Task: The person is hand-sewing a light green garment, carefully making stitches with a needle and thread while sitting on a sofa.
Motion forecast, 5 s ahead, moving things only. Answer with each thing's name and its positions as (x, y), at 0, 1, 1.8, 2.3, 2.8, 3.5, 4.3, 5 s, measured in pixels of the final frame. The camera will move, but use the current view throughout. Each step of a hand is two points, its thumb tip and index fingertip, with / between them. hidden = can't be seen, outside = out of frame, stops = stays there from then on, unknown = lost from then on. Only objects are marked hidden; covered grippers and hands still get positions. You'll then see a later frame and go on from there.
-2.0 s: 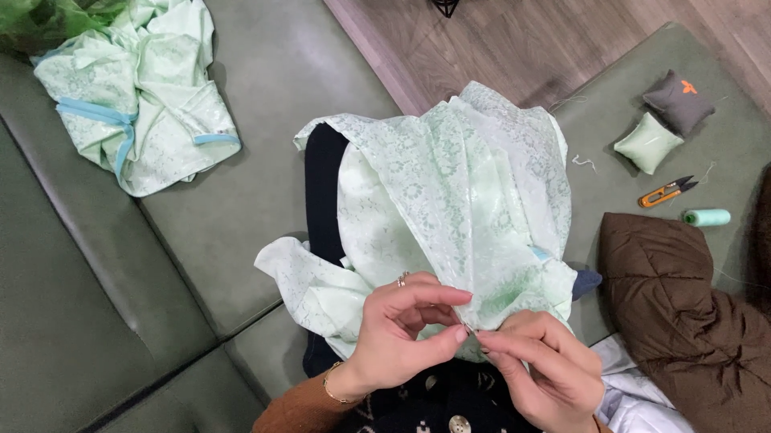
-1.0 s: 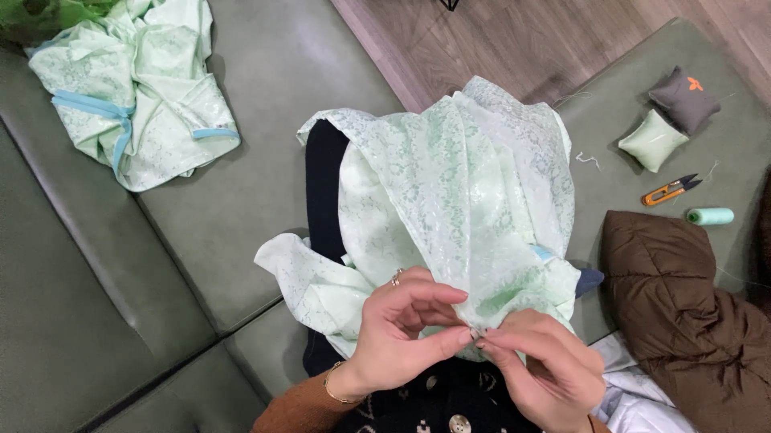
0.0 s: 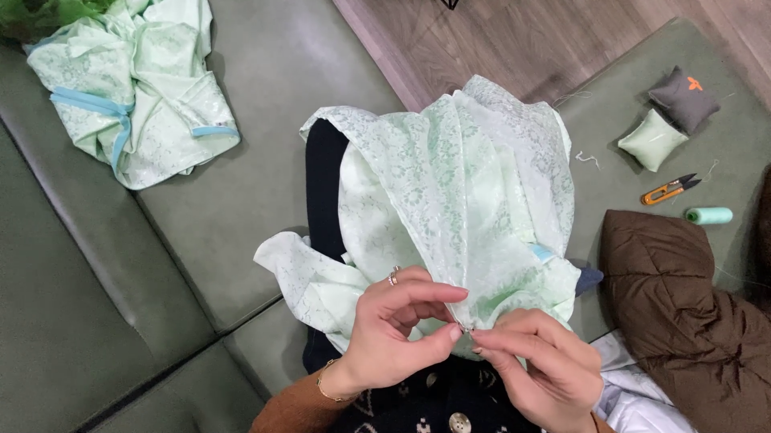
sewing needle with thread: (467, 331) (464, 322) (460, 326) (460, 333) (461, 332) (459, 316) (457, 319) (460, 323)
left hand: (460, 329)/(460, 294) (456, 322)/(451, 293) (451, 325)/(446, 295) (453, 332)/(449, 296) (454, 332)/(446, 298) (453, 321)/(447, 288) stops
right hand: (479, 343)/(479, 330) (477, 332)/(478, 322) (479, 334)/(476, 327) (480, 339)/(474, 332) (460, 346)/(472, 333) (473, 327)/(465, 315) (469, 330)/(466, 320) (460, 336)/(471, 323)

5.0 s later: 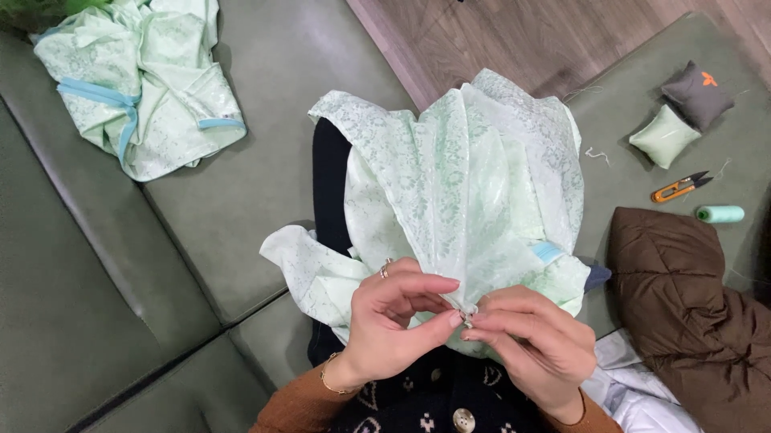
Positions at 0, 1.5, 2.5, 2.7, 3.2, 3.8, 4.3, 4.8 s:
light green patterned garment: (453, 214) (456, 217) (454, 230) (456, 232) (457, 230) (451, 237) (452, 227) (450, 216)
sewing needle with thread: (466, 319) (474, 312) (582, 229) hidden hidden hidden (554, 355) (473, 293)
left hand: (459, 319)/(452, 283) (470, 316)/(471, 284) (452, 295)/(473, 302) (453, 305)/(460, 314) (438, 314)/(452, 316) (477, 297)/(491, 269) (459, 271)/(441, 236) (461, 295)/(457, 270)
right hand: (465, 331)/(477, 318) (472, 307)/(488, 314) (610, 207)/(606, 222) (769, 93)/(761, 86) (710, 221)/(693, 213) (658, 345)/(633, 356) (565, 347)/(562, 352) (487, 305)/(487, 295)

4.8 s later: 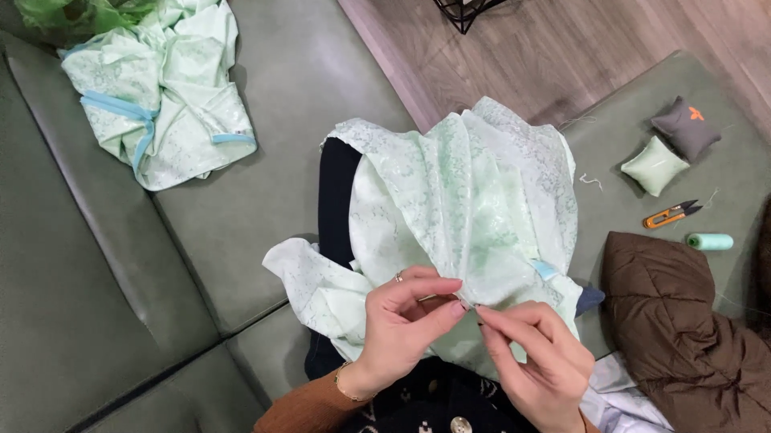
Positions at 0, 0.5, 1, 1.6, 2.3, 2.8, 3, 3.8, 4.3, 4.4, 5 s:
sewing needle with thread: (473, 307) (467, 308) (466, 312) (467, 316) (466, 319) (466, 322) (468, 326) (469, 329) (459, 313) stops
left hand: (462, 309)/(459, 284) (461, 311)/(455, 290) (460, 317)/(455, 290) (459, 322)/(455, 295) (459, 323)/(456, 297) (461, 326)/(456, 303) (461, 329)/(458, 298) (465, 333)/(458, 292) (452, 313)/(447, 287) stops
right hand: (487, 319)/(487, 308) (485, 324)/(482, 310) (485, 326)/(480, 313) (488, 327)/(480, 317) (490, 330)/(480, 320) (478, 336)/(480, 324) (485, 333)/(480, 325) (476, 332)/(482, 327) (481, 327)/(471, 316) (483, 328)/(471, 317) (479, 334)/(470, 320)

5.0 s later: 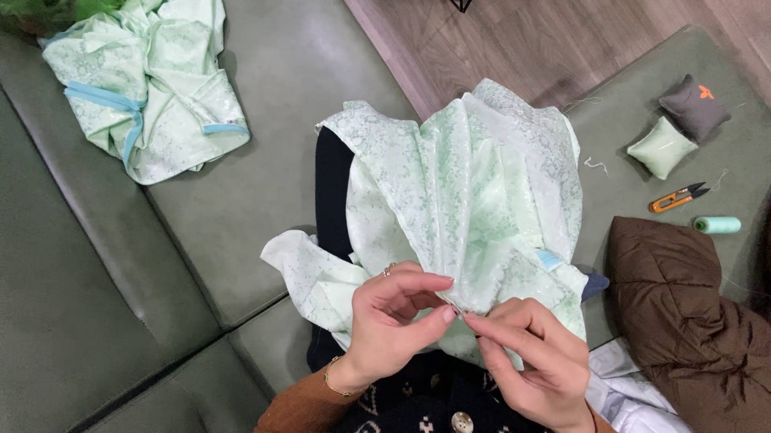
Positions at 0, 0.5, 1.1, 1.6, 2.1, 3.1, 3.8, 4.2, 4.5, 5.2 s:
sewing needle with thread: (460, 313) (461, 321) (460, 319) (461, 324) (460, 324) (461, 334) (465, 327) (455, 320) (456, 323) (459, 327)
left hand: (453, 312)/(448, 282) (454, 319)/(451, 286) (453, 316)/(447, 288) (453, 324)/(449, 287) (451, 322)/(446, 288) (455, 333)/(449, 294) (455, 328)/(446, 291) (446, 319)/(441, 289) (447, 321)/(442, 290) (450, 326)/(448, 291)
right hand: (483, 329)/(473, 316) (487, 333)/(475, 322) (482, 337)/(474, 321) (488, 335)/(475, 325) (480, 342)/(474, 326) (476, 345)/(474, 335) (479, 332)/(478, 327) (481, 335)/(465, 325) (480, 337)/(467, 326) (484, 338)/(471, 330)

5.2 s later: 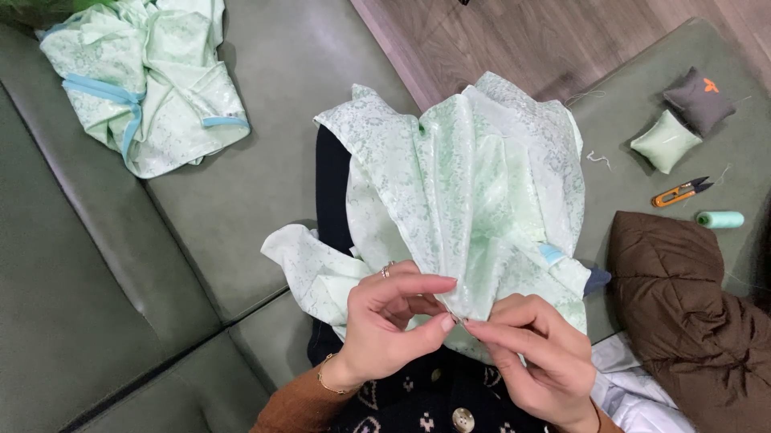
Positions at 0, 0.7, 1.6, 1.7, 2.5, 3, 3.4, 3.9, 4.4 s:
left hand: (452, 319)/(449, 283) (455, 323)/(450, 287) (446, 303)/(443, 281) (446, 303)/(443, 280) (449, 313)/(447, 280) (449, 312)/(441, 280) (449, 319)/(444, 281) stops

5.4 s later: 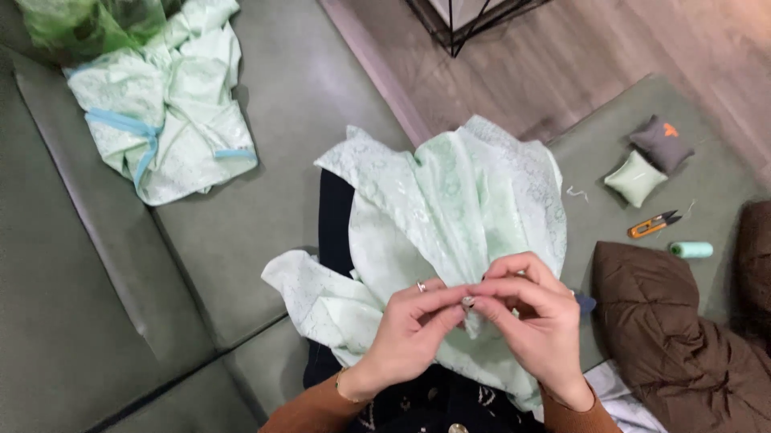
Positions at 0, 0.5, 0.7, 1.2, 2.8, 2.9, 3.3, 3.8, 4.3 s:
light green patterned garment: (446, 247) (444, 255) (441, 260) (439, 249) (441, 249) (442, 253) (450, 254) (429, 244) (440, 245)
sewing needle with thread: (467, 298) (598, 262) (679, 239) hidden hidden hidden hidden hidden (589, 344)
left hand: (462, 308)/(474, 287) (485, 340)/(486, 339) (462, 358)/(458, 365) (460, 338)/(451, 343) (447, 280)/(461, 264) (480, 302)/(497, 280) (439, 250)/(451, 255) (263, 134)/(262, 126) (453, 309)/(465, 290)
right hand: (472, 299)/(474, 287) (609, 248)/(607, 273) (684, 226)/(682, 241) (614, 255)/(613, 262) (633, 292)/(645, 300) (531, 362)/(527, 358) (588, 408)/(561, 379) (607, 355)/(595, 342) (562, 350)/(561, 343)

